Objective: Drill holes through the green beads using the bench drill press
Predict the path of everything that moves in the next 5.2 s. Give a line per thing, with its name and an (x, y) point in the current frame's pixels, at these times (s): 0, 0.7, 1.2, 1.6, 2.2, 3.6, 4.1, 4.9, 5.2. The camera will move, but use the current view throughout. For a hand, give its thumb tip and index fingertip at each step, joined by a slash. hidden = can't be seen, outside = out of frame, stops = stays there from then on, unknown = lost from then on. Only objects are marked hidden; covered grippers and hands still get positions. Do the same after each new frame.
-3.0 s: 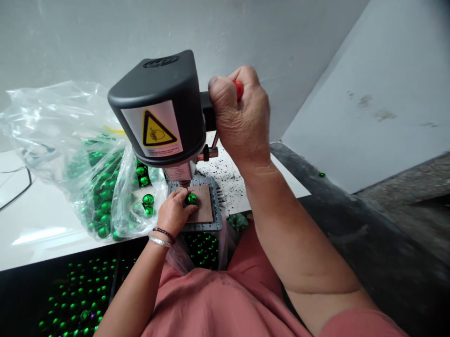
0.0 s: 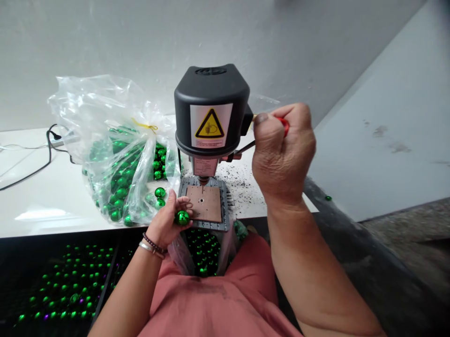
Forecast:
drill press lever with red knob: (282, 126) (282, 130) (285, 129) (284, 113) (281, 103) (261, 192) (252, 204) (280, 119) (280, 120)
shiny green bead: (183, 217) (187, 202) (197, 195) (201, 195) (203, 196) (203, 196) (203, 198) hidden hidden
left hand: (177, 191)/(191, 202) (185, 196)/(188, 197) (202, 199)/(196, 190) (205, 200)/(200, 190) (205, 202)/(204, 190) (206, 201)/(203, 191) (206, 201)/(203, 191) (168, 189)/(172, 183) (162, 198)/(165, 189)
right hand: (265, 113)/(265, 129) (265, 118)/(265, 130) (269, 116)/(269, 130) (266, 99)/(272, 119) (264, 88)/(269, 110) (245, 186)/(250, 183) (240, 196)/(241, 194) (260, 107)/(260, 121) (262, 107)/(260, 120)

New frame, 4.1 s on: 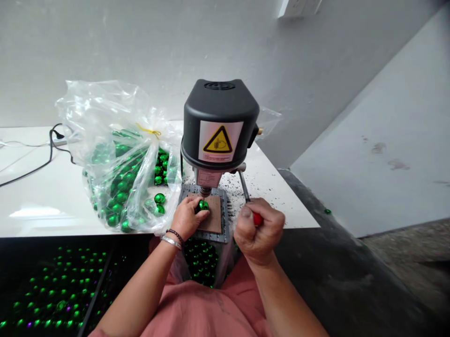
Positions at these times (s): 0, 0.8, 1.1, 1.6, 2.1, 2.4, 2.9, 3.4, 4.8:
drill press lever with red knob: (256, 218) (287, 137) (287, 137) (287, 139) (289, 142) (288, 129) (284, 117) (286, 117) (266, 208)
shiny green bead: (160, 199) hidden hidden (155, 187) (180, 197) (192, 206) (195, 201) (202, 202) (203, 204)
shiny green bead: (160, 210) hidden hidden (154, 202) (175, 213) (185, 222) (189, 217) hidden hidden
left hand: (207, 210)/(203, 199) (169, 196)/(172, 190) (161, 204)/(165, 194) (151, 182)/(161, 182) (180, 198)/(179, 196) (191, 204)/(192, 196) (201, 202)/(197, 197) (206, 206)/(202, 198) (207, 209)/(204, 197)
right hand: (243, 209)/(245, 208) (268, 124)/(266, 136) (270, 123)/(267, 135) (270, 125)/(268, 137) (271, 129)/(272, 141) (272, 113)/(273, 133) (261, 102)/(274, 124) (260, 104)/(277, 123) (247, 200)/(260, 197)

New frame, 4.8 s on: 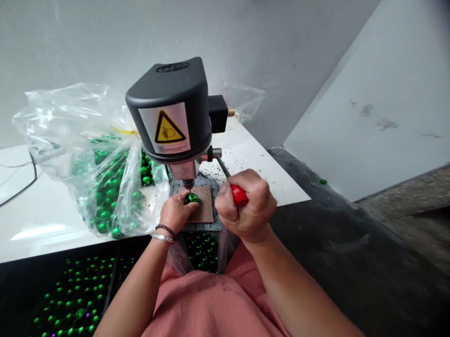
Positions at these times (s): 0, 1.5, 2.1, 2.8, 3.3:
drill press lever with red knob: (237, 195) (245, 138) (248, 139) (246, 163) (243, 164)
shiny green bead: hidden (177, 208) (188, 199) stops
left hand: (195, 203)/(192, 191) (173, 204)/(177, 198) (193, 202)/(188, 193) stops
right hand: (220, 189)/(229, 185) (226, 130)/(230, 136) (224, 130)/(234, 139) (224, 154)/(232, 159) (223, 158)/(231, 164)

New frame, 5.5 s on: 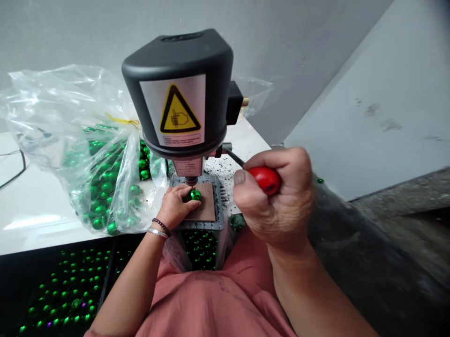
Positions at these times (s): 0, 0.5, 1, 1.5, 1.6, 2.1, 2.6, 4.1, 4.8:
drill press lever with red knob: (264, 181) (257, 191) (260, 188) (253, 198) (253, 199) (248, 204) (276, 139) (278, 146) (272, 161)
shiny green bead: hidden (195, 195) (194, 195) (194, 196) (194, 195) (194, 195) (188, 207) hidden hidden
right hand: (237, 173)/(248, 173) (235, 186)/(243, 183) (239, 180)/(244, 183) (234, 193)/(240, 188) (233, 194)/(239, 189) (231, 197)/(233, 202) (247, 128)/(251, 142) (250, 144)/(260, 139) (245, 151)/(250, 150)

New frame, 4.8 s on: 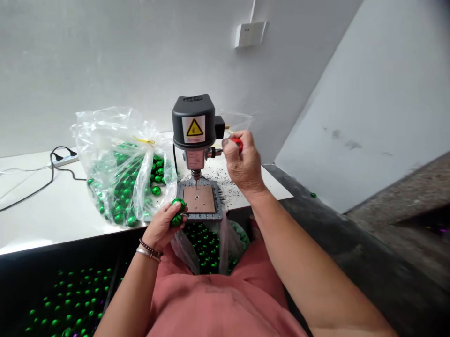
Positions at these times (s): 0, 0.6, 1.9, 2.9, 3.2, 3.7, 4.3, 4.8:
drill press lever with red knob: (236, 144) (237, 125) (238, 154) (230, 179) (237, 143) (237, 141) (238, 143) (240, 144)
shiny green bead: (179, 205) (192, 193) (199, 192) (198, 193) (197, 193) hidden hidden hidden
shiny green bead: (176, 219) hidden hidden hidden hidden hidden (188, 201) (195, 192)
left hand: (181, 202)/(181, 205) (195, 195)/(194, 191) (201, 197)/(200, 194) (200, 198)/(199, 193) (199, 197)/(196, 195) (189, 206)/(194, 212) (189, 200)/(188, 195) (199, 194)/(194, 187)
right hand: (224, 138)/(229, 142) (225, 115)/(230, 127) (228, 149)/(232, 153) (224, 175)/(225, 172) (229, 141)/(229, 147) (228, 135)/(230, 142) (226, 139)/(231, 144) (229, 139)/(233, 144)

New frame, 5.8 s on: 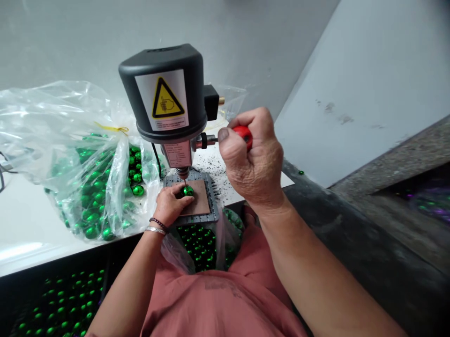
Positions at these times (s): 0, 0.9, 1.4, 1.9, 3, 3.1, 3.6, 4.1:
drill press lever with red knob: (242, 137) (233, 174) (234, 171) (228, 158) (230, 97) (230, 97) (230, 101) (230, 108)
shiny green bead: (188, 192) (187, 192) (187, 192) (184, 188) (184, 188) (182, 189) (173, 214) (188, 229)
left hand: (192, 197)/(190, 185) (191, 198)/(188, 186) (191, 198)/(187, 186) (189, 191)/(185, 182) (188, 193)/(184, 183) (185, 195)/(182, 184) (179, 222)/(174, 204) (192, 238)/(187, 216)
right hand: (221, 131)/(229, 136) (223, 171)/(225, 169) (220, 167)/(220, 167) (217, 155)/(219, 155) (210, 86)/(219, 103) (209, 88)/(220, 104) (210, 92)/(219, 107) (212, 100)/(221, 111)

